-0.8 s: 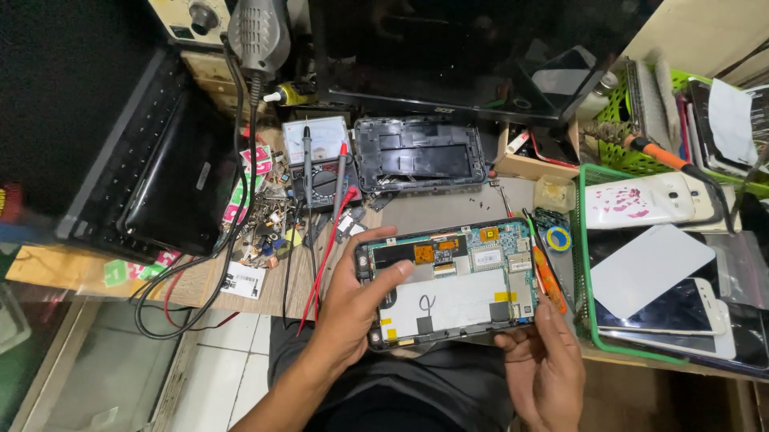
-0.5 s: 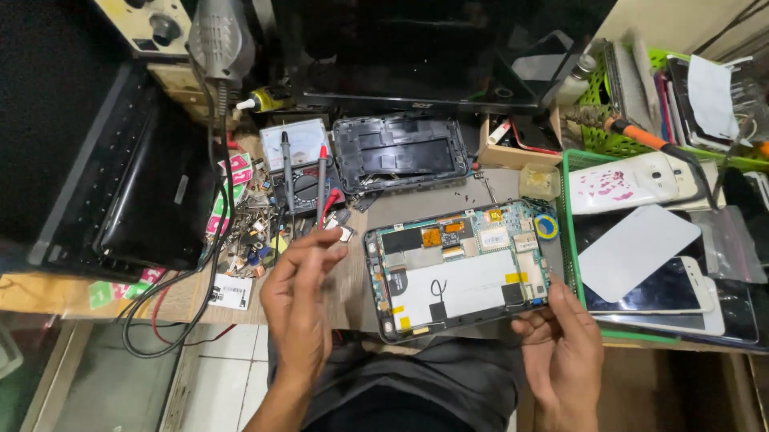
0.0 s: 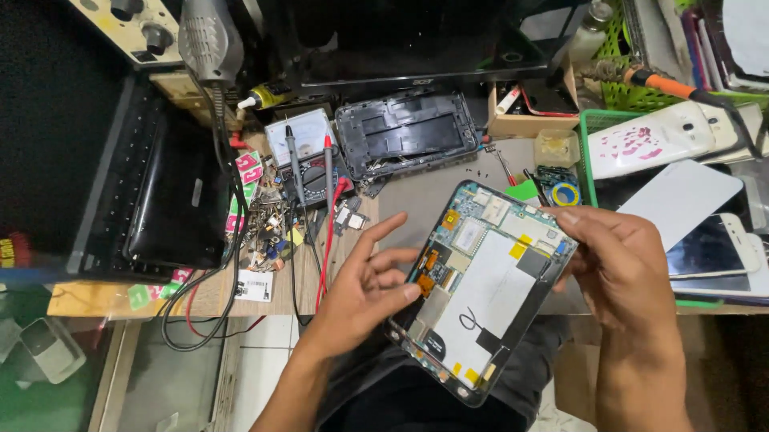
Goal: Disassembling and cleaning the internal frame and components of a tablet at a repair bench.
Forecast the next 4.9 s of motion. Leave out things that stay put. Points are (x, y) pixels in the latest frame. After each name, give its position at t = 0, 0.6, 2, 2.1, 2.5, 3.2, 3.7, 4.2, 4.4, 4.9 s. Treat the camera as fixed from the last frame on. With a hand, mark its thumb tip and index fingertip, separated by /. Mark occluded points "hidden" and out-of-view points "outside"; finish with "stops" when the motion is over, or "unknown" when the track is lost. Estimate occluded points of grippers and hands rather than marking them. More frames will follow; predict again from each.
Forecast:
opened tablet with exposed circuit board: (478, 289) (469, 275) (479, 262) (480, 263) (483, 267) (466, 236) (463, 237) (468, 239) (471, 242) (470, 247)
left hand: (413, 283)/(407, 222) (444, 296)/(436, 220) (463, 300)/(428, 221) (464, 300)/(430, 221) (467, 301)/(439, 231) (437, 274)/(457, 247) (434, 284)/(452, 257) (441, 292)/(457, 263) stops
right hand: (562, 218)/(537, 217) (553, 221)/(531, 210) (529, 262)/(538, 258) (529, 263)/(539, 258) (533, 267)/(547, 260) (468, 272)/(491, 263) (468, 278)/(495, 271) (468, 281)/(496, 267) (470, 282)/(495, 269) (469, 285)/(489, 273)

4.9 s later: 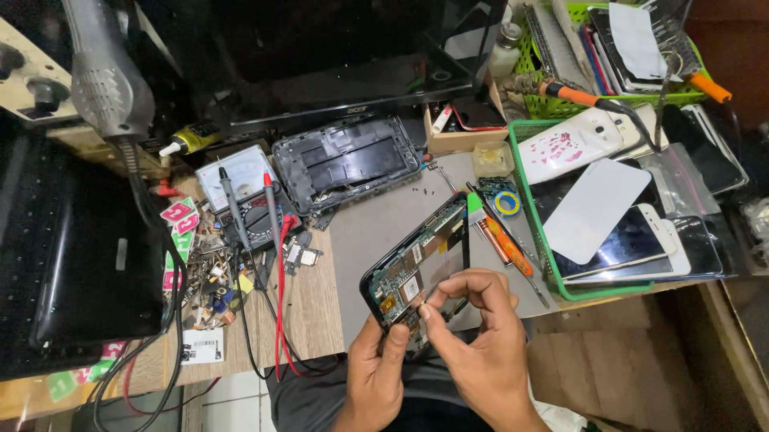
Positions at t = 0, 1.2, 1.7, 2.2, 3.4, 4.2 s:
opened tablet with exposed circuit board: (422, 271) (421, 279) (429, 287) (428, 305) (434, 289) (420, 290)
left hand: (402, 328)/(411, 291) (379, 308)/(388, 283) (374, 305)/(375, 276) (421, 321)/(397, 275) (412, 315)/(398, 269) (412, 314)/(391, 271)
right hand: (425, 311)/(443, 296) (462, 305)/(488, 293) (501, 328)/(530, 307) (489, 344)/(517, 318) (488, 295)/(512, 266) (477, 305)/(501, 274)

